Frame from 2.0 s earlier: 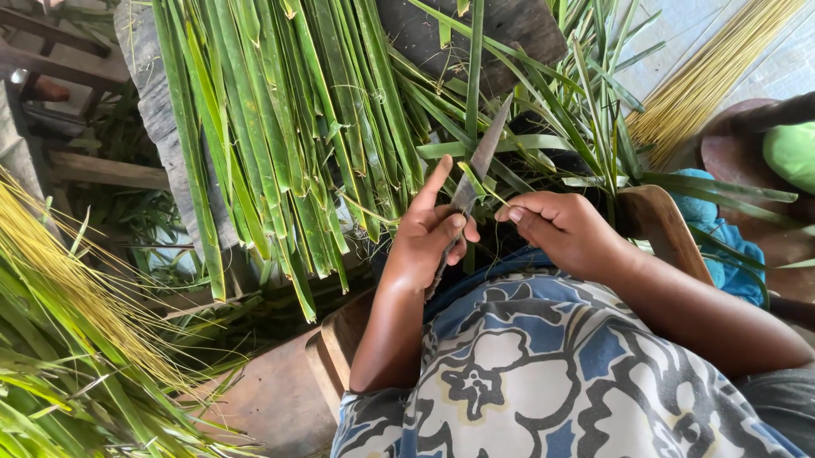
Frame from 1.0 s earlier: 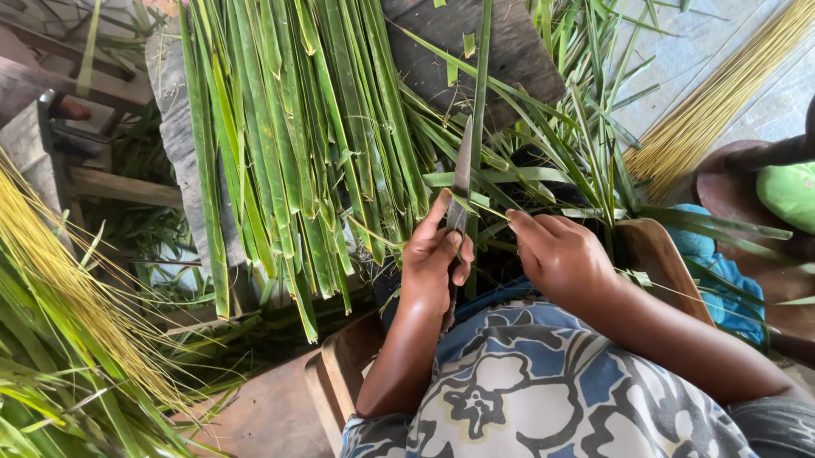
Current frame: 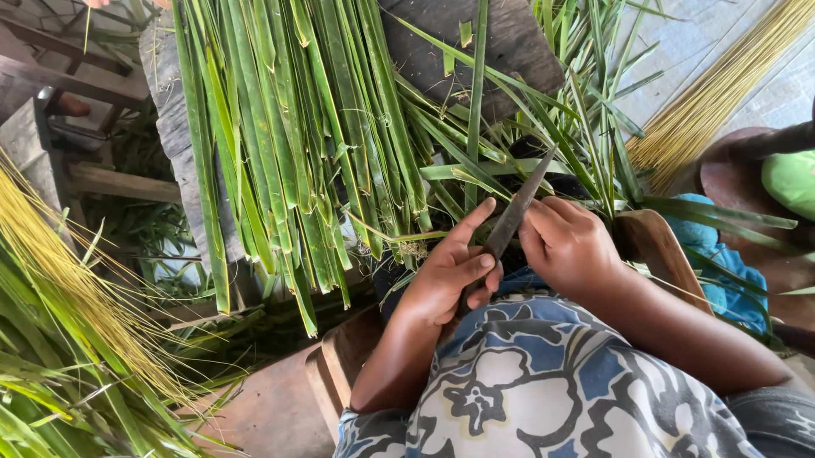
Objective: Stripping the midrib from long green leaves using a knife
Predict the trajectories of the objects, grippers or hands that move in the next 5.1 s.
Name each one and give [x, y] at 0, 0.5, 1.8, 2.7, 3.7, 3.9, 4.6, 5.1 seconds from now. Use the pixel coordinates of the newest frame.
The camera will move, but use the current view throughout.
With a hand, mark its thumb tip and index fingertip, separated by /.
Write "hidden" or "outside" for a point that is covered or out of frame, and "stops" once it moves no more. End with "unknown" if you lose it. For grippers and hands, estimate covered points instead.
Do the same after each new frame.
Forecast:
pointed steel knife: [499, 238] [459, 209] [421, 213] [488, 241] [431, 216] [441, 216] [524, 234] [561, 253]
thin yellow-green leaf midrib: [592, 242] [581, 246] [571, 244] [556, 253] [617, 254] [606, 236] [628, 139] [767, 76]
left hand: [491, 263]/[492, 199] [459, 230]/[445, 176] [422, 222]/[413, 177] [482, 269]/[485, 205] [436, 226]/[426, 191] [457, 235]/[451, 204] [539, 257]/[544, 243] [576, 279]/[579, 265]
right hand: [523, 210]/[522, 219] [526, 221]/[508, 210] [529, 229]/[512, 214] [524, 252]/[509, 246] [544, 236]/[536, 235] [535, 225]/[542, 229] [581, 216]/[576, 191] [735, 128]/[729, 119]

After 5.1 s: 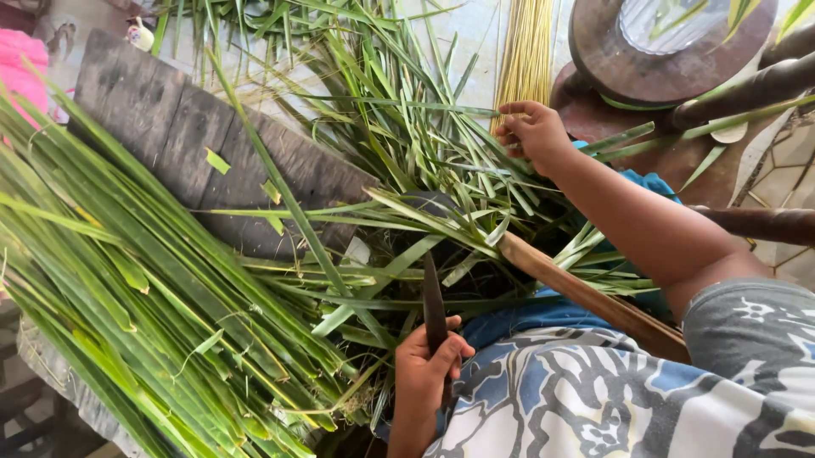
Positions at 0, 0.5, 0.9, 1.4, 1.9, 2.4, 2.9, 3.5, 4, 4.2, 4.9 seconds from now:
pointed steel knife: [436, 324] [493, 302] [499, 281] [491, 274] [371, 310] [296, 390] [276, 409] [269, 410] [282, 400] [282, 398] [329, 387]
thin yellow-green leaf midrib: [498, 70] [542, 53] [564, 44] hidden hidden hidden hidden hidden hidden hidden hidden
long green leaf with midrib: hidden hidden hidden hidden hidden hidden hidden [228, 277] [215, 266] [216, 264] outside
long green leaf with pale edges: hidden hidden hidden hidden hidden hidden hidden hidden [197, 328] [212, 322] [186, 365]
left hand: [458, 341]/[458, 321] [509, 320]/[510, 303] [518, 297]/[516, 282] [513, 290]/[507, 274] [386, 320]/[397, 305] [316, 388]/[321, 387] [300, 403]/[294, 401] [291, 404]/[288, 410] [302, 397]/[296, 394] [292, 398]/[296, 387] [330, 398]/[302, 359]
right hand: [509, 117]/[501, 111] [540, 80]/[539, 78] [566, 56]/[565, 59] [553, 82]/[560, 75] [471, 95]/[475, 105] [305, 332]/[300, 332] [370, 322]/[367, 297] [300, 344]/[314, 318] [312, 320]/[309, 319] [322, 316]/[326, 311] [328, 351]/[321, 364]

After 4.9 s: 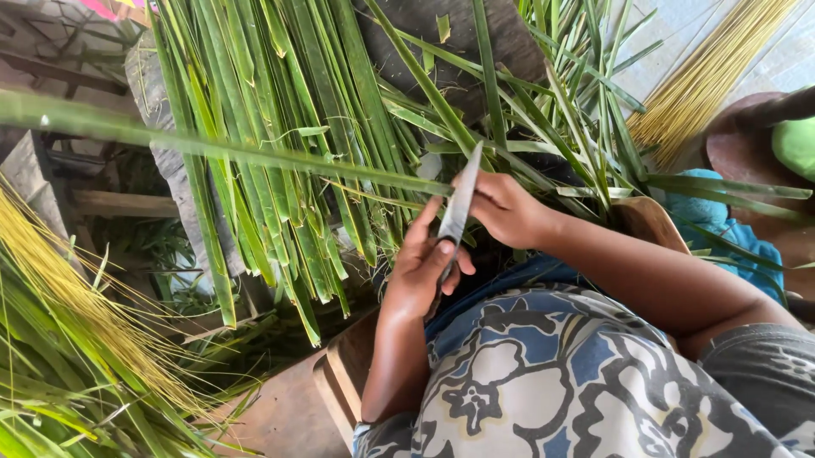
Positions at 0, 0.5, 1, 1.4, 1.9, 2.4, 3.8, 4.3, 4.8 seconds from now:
pointed steel knife: [450, 233] [434, 229] [467, 257] [457, 252] [399, 222] [436, 227] [406, 226] [440, 224] [415, 223]
long green leaf with midrib: [191, 144] [198, 287] [223, 315] [212, 214] [263, 124] [217, 127] [279, 170] [285, 159] [346, 199]
left hand: [447, 242]/[437, 194] [435, 244]/[426, 202] [461, 272]/[464, 224] [456, 266]/[457, 213] [401, 240]/[383, 196] [444, 241]/[422, 191] [413, 240]/[385, 193] [441, 239]/[417, 191] [417, 237]/[390, 191]
right hand: [466, 201]/[451, 209] [458, 204]/[460, 215] [472, 221]/[502, 240] [469, 225]/[489, 243] [458, 231]/[478, 263] [460, 213]/[457, 229] [502, 222]/[499, 230] [465, 208]/[450, 208] [464, 202]/[464, 198]

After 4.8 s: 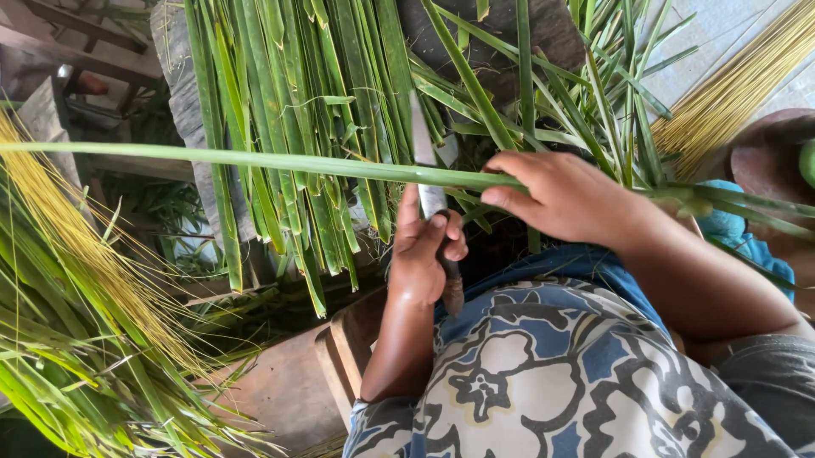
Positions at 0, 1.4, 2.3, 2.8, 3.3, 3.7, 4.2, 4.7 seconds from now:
pointed steel knife: [434, 204] [419, 204] [400, 200] [321, 211] [285, 233] [350, 217] [418, 202] [484, 211]
long green leaf with midrib: [369, 170] [459, 176] [478, 174] [555, 126] [718, 47] [576, 40] [409, 63] [269, 160]
left hand: [436, 217]/[412, 168] [427, 219]/[405, 173] [405, 209]/[380, 171] [319, 212]/[293, 184] [281, 234]/[246, 216] [352, 218]/[321, 184] [426, 215]/[406, 171] [482, 228]/[471, 165]
right hand: [490, 184]/[489, 181] [568, 180]/[547, 178] [583, 178]/[563, 181] [627, 144]/[609, 129] outside [596, 74]/[591, 51] [552, 119]/[517, 103] [502, 180]/[494, 174]

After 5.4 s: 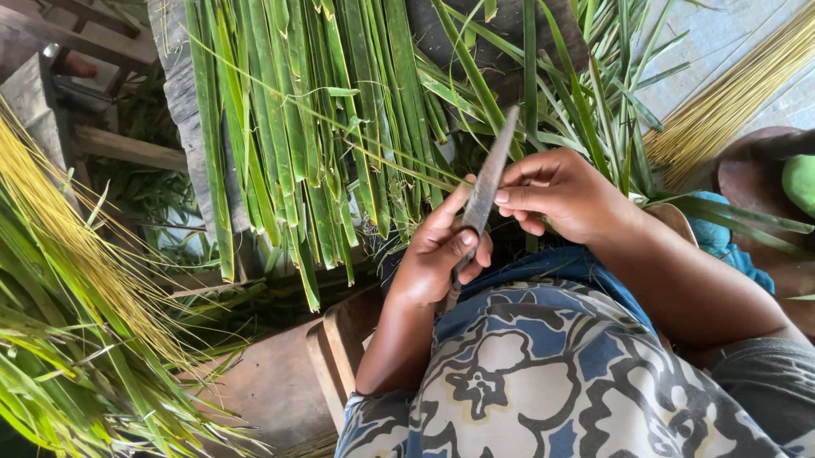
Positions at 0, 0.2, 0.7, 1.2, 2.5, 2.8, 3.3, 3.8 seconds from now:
pointed steel knife: [475, 216] [456, 210] [429, 204] [410, 197] [363, 198] [351, 197] [319, 207] [348, 202]
long green leaf with midrib: [331, 123] [327, 116] [305, 133] [325, 148] [424, 168] [429, 170] [476, 165] [458, 85]
left hand: [472, 233]/[466, 176] [457, 226]/[445, 171] [430, 221]/[411, 168] [416, 217]/[394, 166] [367, 209]/[340, 166] [354, 203]/[327, 168] [315, 207]/[289, 180] [364, 219]/[344, 184]
right hand: [498, 202]/[497, 198] [498, 204]/[496, 203] [518, 209]/[509, 213] [535, 208]/[519, 206] [657, 180]/[648, 173] [666, 179]/[656, 173] [684, 155]/[678, 146] [608, 130]/[611, 120]

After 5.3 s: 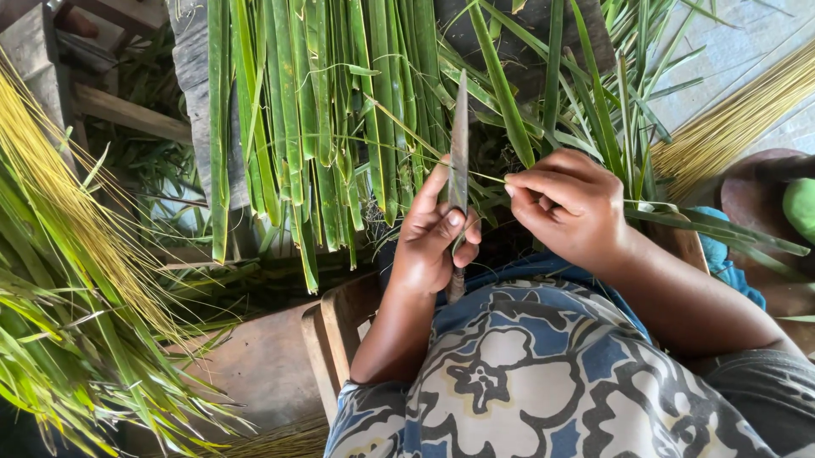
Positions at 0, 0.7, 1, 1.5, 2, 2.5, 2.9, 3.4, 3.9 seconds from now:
pointed steel knife: [457, 191] [405, 185] [390, 184] [333, 189] [424, 197] [486, 204] [418, 187] [369, 189] [436, 187]
long green leaf with midrib: [490, 179] [526, 175] [554, 165] [607, 143] [529, 150] [509, 180] [516, 176] [524, 133] [489, 166]
left hand: [459, 212]/[442, 155] [410, 206]/[387, 158] [393, 205]/[372, 159] [334, 199]/[308, 155] [432, 220]/[428, 190] [481, 226]/[479, 163] [423, 211]/[409, 152] [377, 205]/[370, 165] [433, 203]/[424, 144]
right hand: [516, 180]/[514, 181] [555, 185]/[549, 177] [595, 180]/[589, 166] [668, 153]/[669, 141] [553, 159]/[545, 155] [522, 186]/[515, 182] [551, 184]/[541, 176] [555, 148]/[547, 142] [533, 179]/[519, 171]

